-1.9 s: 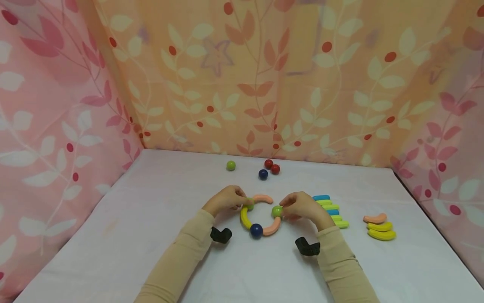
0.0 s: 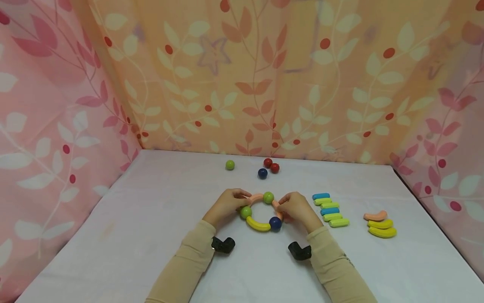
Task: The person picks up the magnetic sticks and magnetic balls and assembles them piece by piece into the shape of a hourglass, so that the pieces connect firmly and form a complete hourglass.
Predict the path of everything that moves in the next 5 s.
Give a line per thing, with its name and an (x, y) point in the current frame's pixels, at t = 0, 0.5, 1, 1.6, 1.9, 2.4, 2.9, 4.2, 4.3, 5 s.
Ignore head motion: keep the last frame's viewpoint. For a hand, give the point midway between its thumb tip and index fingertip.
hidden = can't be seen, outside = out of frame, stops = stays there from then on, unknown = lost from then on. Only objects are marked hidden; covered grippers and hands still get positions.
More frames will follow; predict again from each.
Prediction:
blue straight magnetic stick: (321, 196) (321, 196) (321, 196) (321, 196) (319, 197) (316, 194) (300, 182) (266, 186) stops
right hand: (277, 209) (278, 202) (279, 201) (324, 190) (322, 193) (318, 194) (299, 184) (275, 183) (283, 183) (321, 187)

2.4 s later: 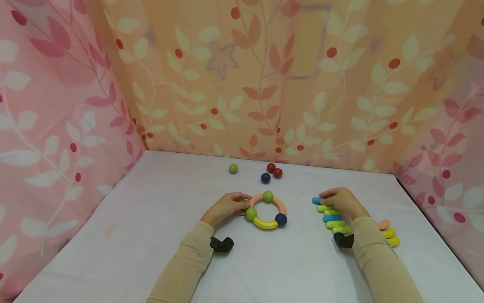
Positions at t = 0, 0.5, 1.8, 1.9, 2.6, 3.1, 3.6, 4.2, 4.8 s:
blue straight magnetic stick: (319, 200) (304, 188) (269, 191) stops
lime green straight magnetic stick: (325, 208) (325, 208) (325, 208) (325, 208) (325, 208) (325, 208) (325, 208) (322, 206) (295, 201)
right hand: (320, 200) (302, 190) (278, 188) (286, 188) (324, 194) (330, 201) (329, 205) (326, 205) (296, 203)

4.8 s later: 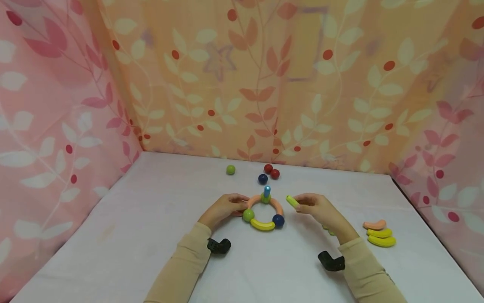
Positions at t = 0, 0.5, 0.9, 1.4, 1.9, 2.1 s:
lime green straight magnetic stick: (293, 202) (280, 205) (279, 207) stops
right hand: (294, 204) (279, 207) (279, 209) (278, 211) (279, 216) (280, 220)

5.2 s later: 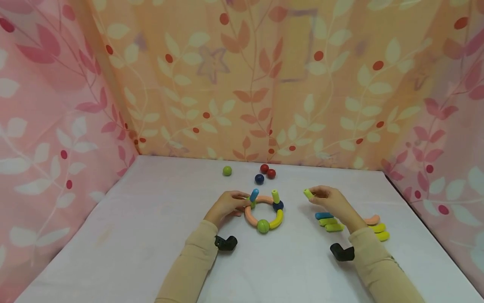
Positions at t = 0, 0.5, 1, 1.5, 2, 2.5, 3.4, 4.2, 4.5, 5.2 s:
pink curved magnetic stick: (250, 216) (250, 216) (249, 217) (250, 218) (250, 223) (251, 225) (260, 232) stops
blue straight magnetic stick: (254, 194) (254, 194) (254, 195) (253, 195) (251, 198) (253, 199) (258, 206) stops
lime green straight magnetic stick: (275, 197) (275, 197) (275, 196) (274, 195) (272, 196) (271, 195) (270, 199) (265, 200) stops
lime green straight magnetic stick: (310, 195) (272, 208) (266, 211) (265, 213) (266, 215) (267, 215) (272, 214) stops
left hand: (250, 201) (250, 201) (250, 201) (249, 202) (251, 199) (257, 202) (263, 204) (264, 206) stops
right hand: (308, 196) (272, 208) (266, 212) (265, 213) (265, 214) (265, 213) (270, 206) stops

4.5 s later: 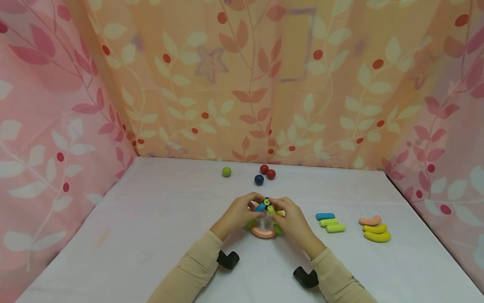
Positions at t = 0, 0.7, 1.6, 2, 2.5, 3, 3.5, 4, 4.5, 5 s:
green magnetic ball: (226, 172) (226, 172) (226, 172) (226, 172) (228, 171) (231, 185) (254, 190) (268, 195) (268, 202) (268, 203)
left hand: (264, 209) (265, 210) (254, 211) (230, 174) (232, 171) (234, 188) (256, 191) (270, 199) (271, 205) (262, 210)
right hand: (268, 209) (269, 210) (277, 219) stops

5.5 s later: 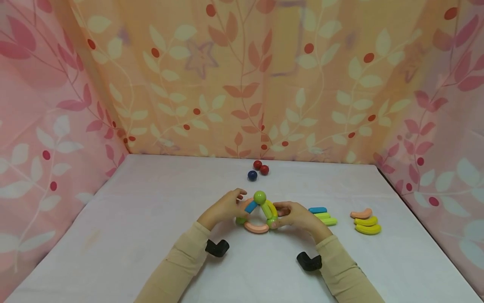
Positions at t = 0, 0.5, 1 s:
right hand: (271, 217) (273, 215) (271, 187)

